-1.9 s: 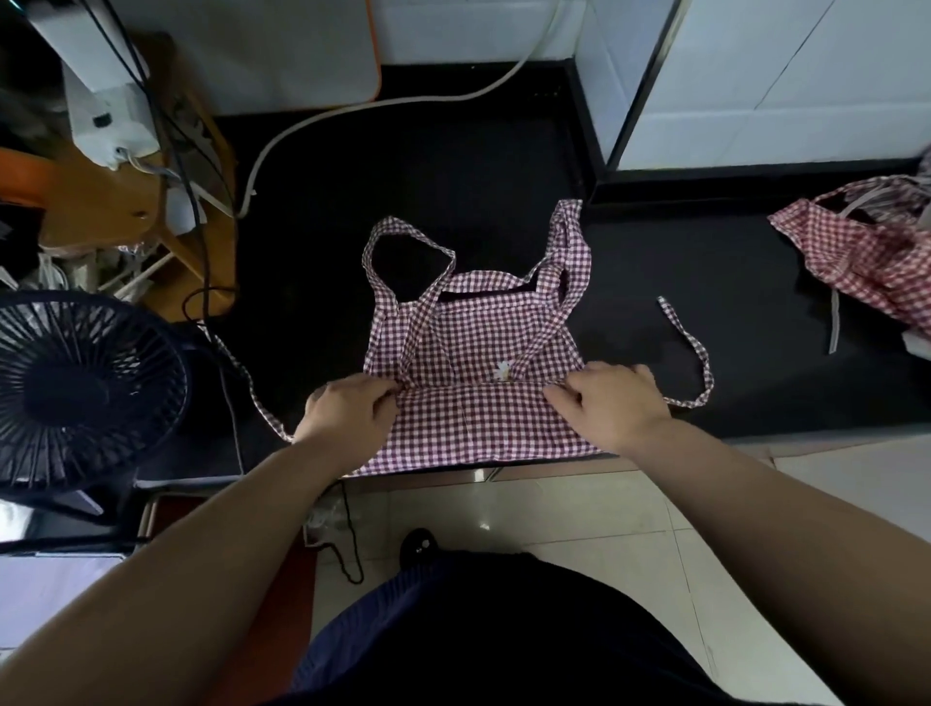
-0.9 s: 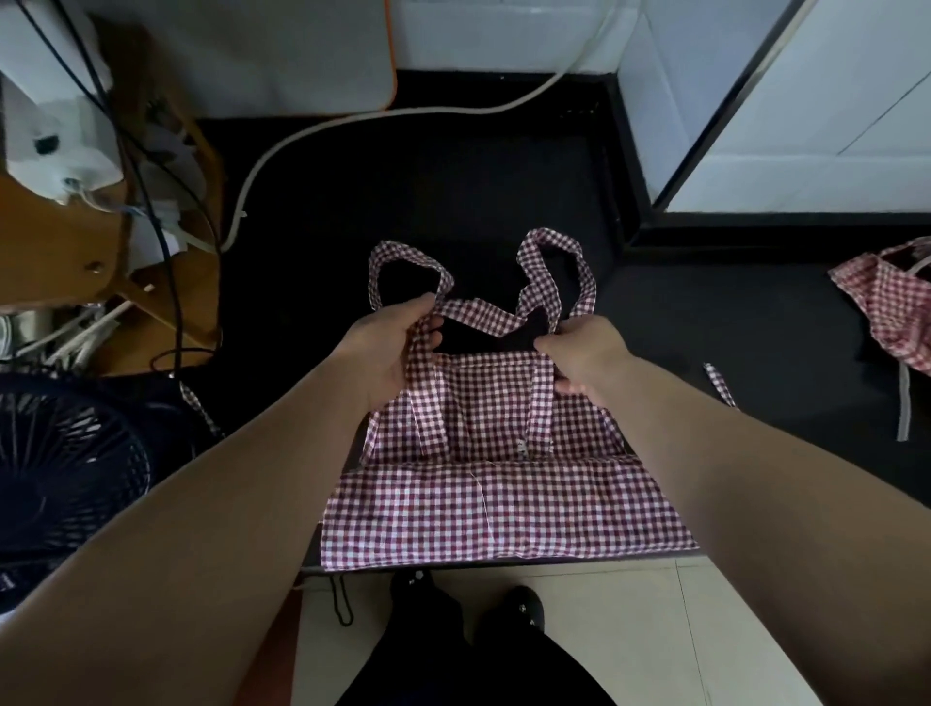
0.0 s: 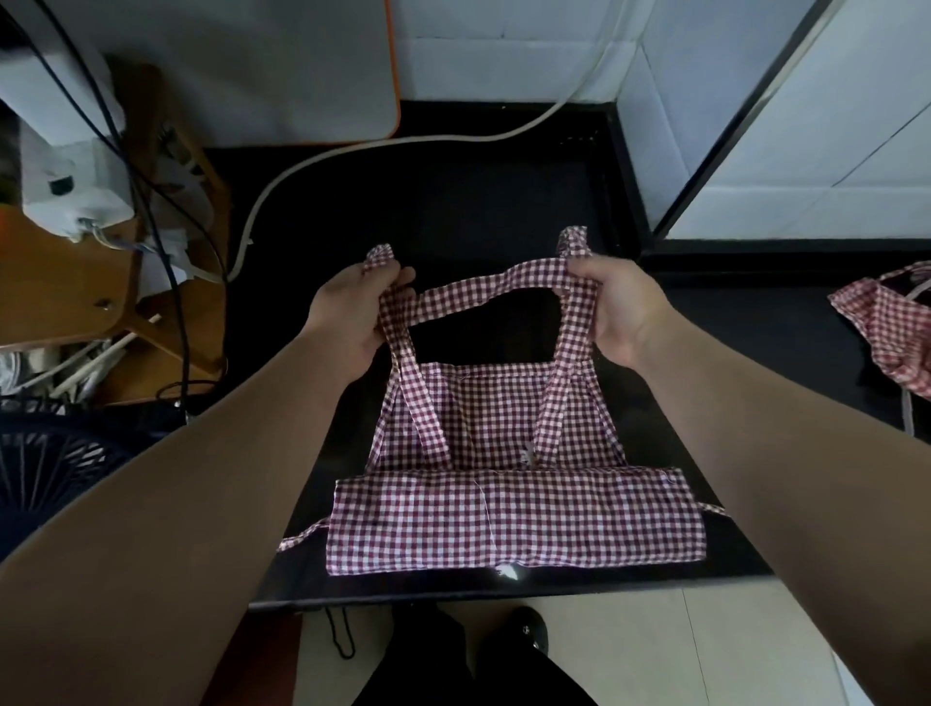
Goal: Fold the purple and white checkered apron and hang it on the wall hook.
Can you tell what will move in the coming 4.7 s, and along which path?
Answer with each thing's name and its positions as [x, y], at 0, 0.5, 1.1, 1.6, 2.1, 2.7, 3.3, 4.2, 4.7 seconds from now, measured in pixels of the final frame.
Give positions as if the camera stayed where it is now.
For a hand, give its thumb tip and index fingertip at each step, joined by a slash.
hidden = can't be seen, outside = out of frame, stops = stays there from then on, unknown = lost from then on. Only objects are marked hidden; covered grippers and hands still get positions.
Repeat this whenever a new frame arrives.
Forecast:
purple and white checkered apron: [502, 454] [503, 433] [503, 435] [501, 477] [499, 438] [478, 438] [501, 474] [526, 473] [500, 468]
left hand: [398, 262]/[407, 266] [427, 234]/[425, 218] [459, 471]/[459, 452] [462, 602]/[463, 482] [449, 483]/[431, 412] [424, 452]/[408, 398] [418, 481]/[408, 434] [475, 493]/[465, 418] [496, 494]/[496, 499]
right hand: [560, 264]/[543, 271] [557, 231]/[578, 212] [541, 485]/[554, 453] [557, 567]/[536, 496] [543, 488]/[549, 426] [496, 462]/[502, 446] [498, 505]/[525, 490] [603, 481]/[612, 444] [504, 499]/[510, 479]

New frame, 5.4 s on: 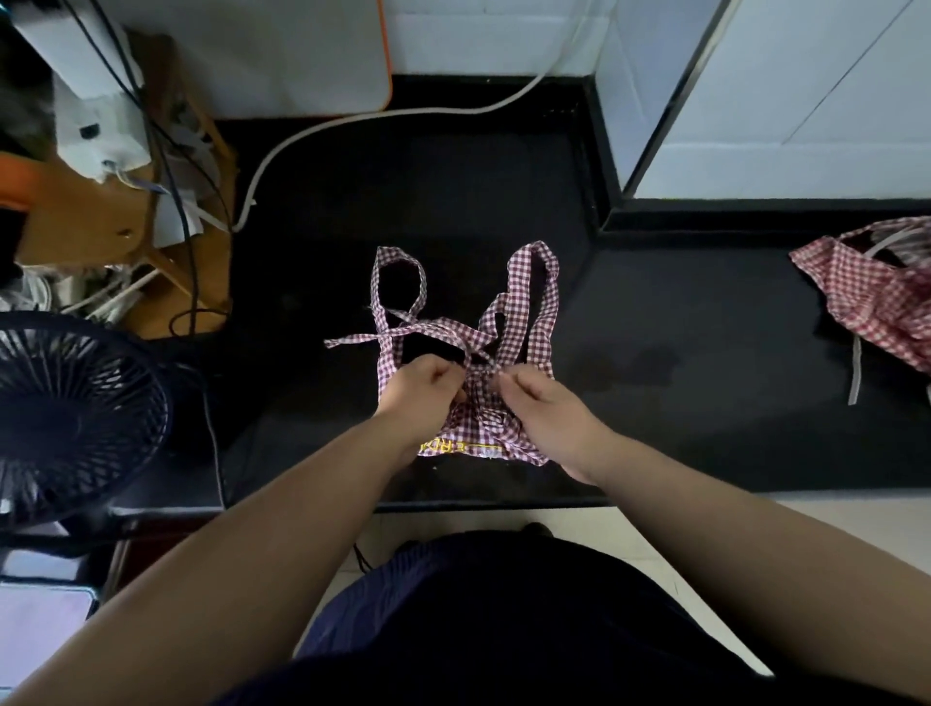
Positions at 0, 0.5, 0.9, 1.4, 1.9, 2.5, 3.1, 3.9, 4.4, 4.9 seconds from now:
purple and white checkered apron: [480, 405] [471, 417] [471, 416] [465, 417] [469, 418] [470, 410] [469, 414] [472, 409] [466, 410] [459, 415]
left hand: [461, 362]/[467, 382] [474, 391]/[483, 392] [464, 400]/[478, 390] [459, 398]/[464, 388] [459, 381]/[469, 376] [440, 373]/[450, 370] [437, 370]/[447, 378] [410, 381]/[415, 386] [410, 389]/[404, 399] [376, 395]/[366, 401]
right hand: [494, 377]/[488, 401] [474, 394]/[483, 426] [459, 382]/[471, 403] [475, 384]/[478, 419] [469, 395]/[463, 407] [504, 378]/[517, 386] [478, 386]/[478, 391] [546, 382]/[551, 405] [541, 389]/[583, 350] [503, 453]/[509, 384]

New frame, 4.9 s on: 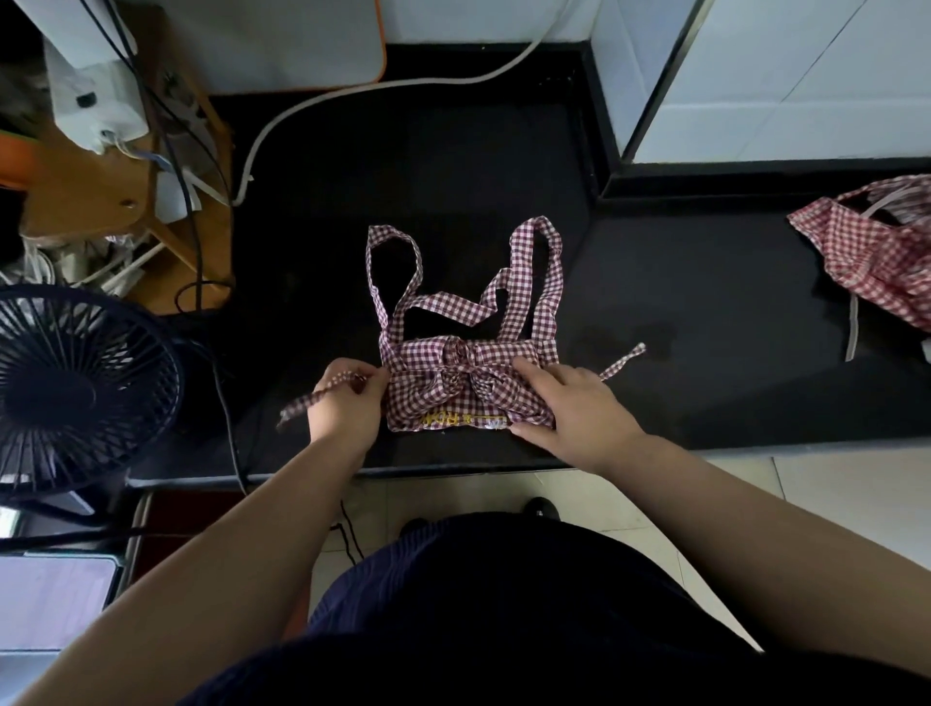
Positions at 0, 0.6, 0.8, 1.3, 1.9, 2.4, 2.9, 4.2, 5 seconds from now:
purple and white checkered apron: [465, 381] [468, 380] [465, 380] [471, 377] [468, 365] [482, 370] [479, 362] [485, 360] [489, 341]
left hand: [383, 364]/[373, 371] [380, 366]/[373, 368] [381, 369]/[366, 368] [459, 422]/[447, 352] [435, 415]/[426, 354] [464, 353]/[413, 336] [468, 357]/[357, 295] [458, 359]/[486, 331] [467, 333]/[468, 332]
right hand: [511, 416]/[513, 349] [510, 425]/[527, 359] [518, 431]/[525, 349] [516, 421]/[526, 335] [516, 377]/[507, 344] [503, 348]/[510, 339] [493, 366]/[495, 350] [500, 328]/[503, 340] [498, 308]/[505, 302]

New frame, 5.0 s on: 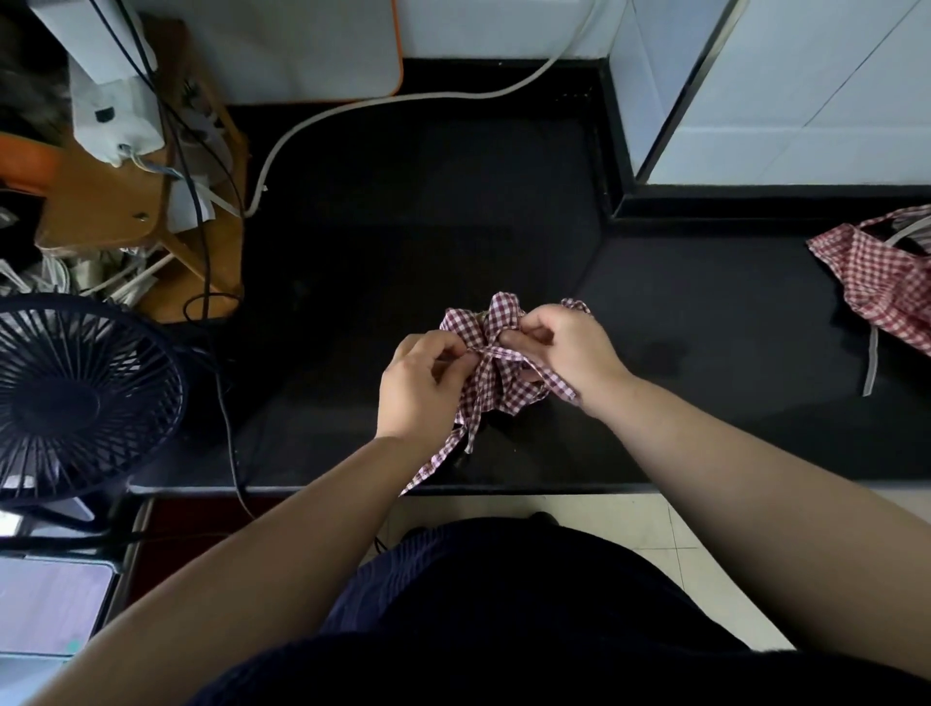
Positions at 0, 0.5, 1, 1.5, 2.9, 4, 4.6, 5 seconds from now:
purple and white checkered apron: [492, 364] [488, 367] [493, 417] [496, 420] [500, 423] [494, 411] [493, 398] [493, 394]
left hand: [470, 355]/[470, 355] [462, 339]/[470, 339] [479, 354]/[482, 351] [479, 356]/[491, 360] [482, 368]/[493, 365] [476, 356]/[488, 353] [449, 360]/[464, 356] [469, 332]/[477, 338]
right hand: [502, 330]/[510, 325] [488, 318]/[484, 327] [483, 349]/[476, 364] [484, 347]/[475, 361] [479, 378]/[497, 385] [502, 337]/[503, 360] [534, 328]/[529, 358] [507, 334]/[506, 345]

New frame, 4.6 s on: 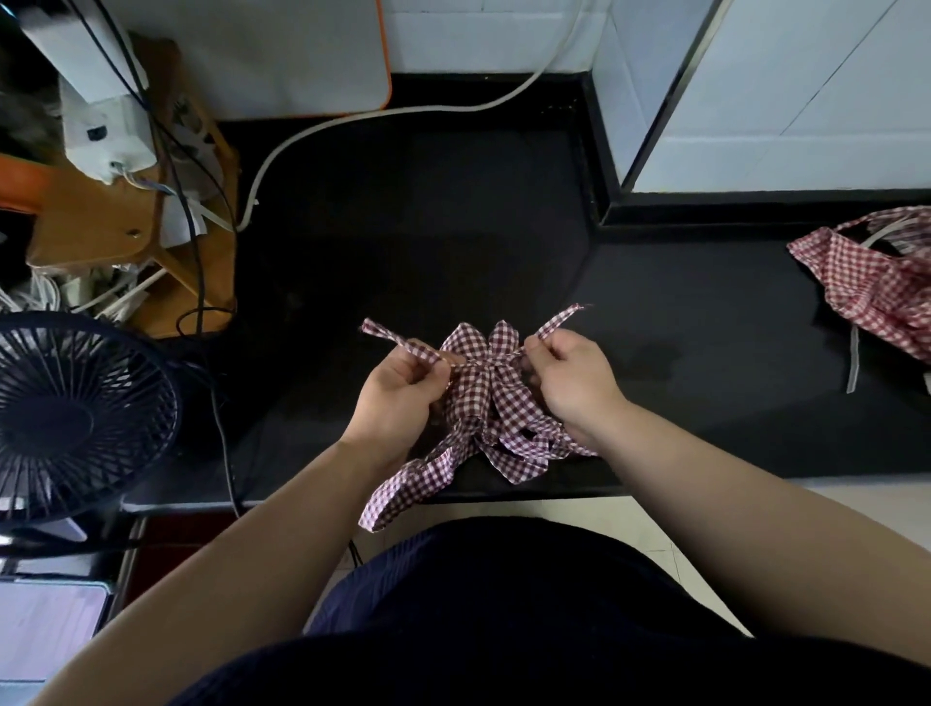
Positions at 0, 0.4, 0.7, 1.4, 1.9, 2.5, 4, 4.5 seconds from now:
left hand: [444, 368]/[459, 364] [463, 340]/[472, 345] [462, 337]/[468, 348] [479, 366]/[469, 338] [465, 366]/[463, 360] [485, 373]/[469, 377] [483, 370]/[476, 358] [469, 363]/[459, 365]
right hand: [527, 335]/[523, 364] [500, 341]/[500, 352] [500, 338]/[500, 358] [484, 341]/[483, 343] [481, 355]/[476, 370] [500, 367]/[486, 379] [484, 357]/[469, 366] [484, 354]/[483, 355]

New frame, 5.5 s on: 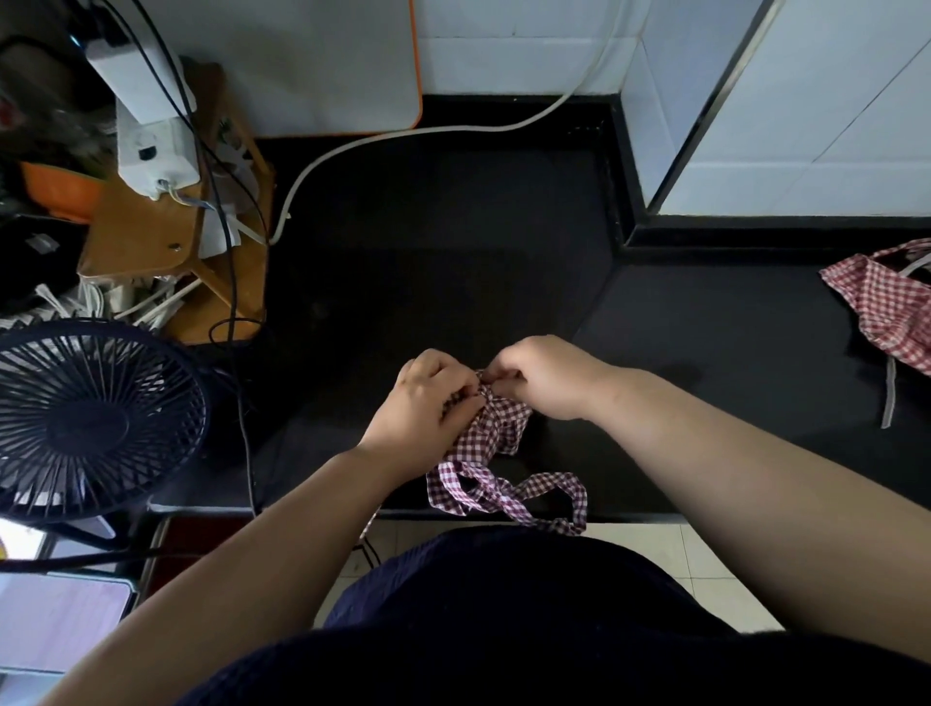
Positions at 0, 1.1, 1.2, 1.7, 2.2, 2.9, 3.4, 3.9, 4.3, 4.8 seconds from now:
purple and white checkered apron: [484, 437] [473, 429] [471, 431] [471, 428] [465, 420] [566, 417] outside outside outside outside
left hand: [477, 396]/[472, 388] [465, 388]/[466, 379] [464, 388]/[467, 380] [468, 394]/[465, 375] [454, 389]/[429, 377] [518, 234]/[553, 257] outside unknown
right hand: [489, 384]/[475, 377] [483, 390]/[499, 407] [482, 390]/[499, 408] [483, 380]/[485, 390] [451, 432]/[498, 451] [718, 263]/[691, 291] outside unknown

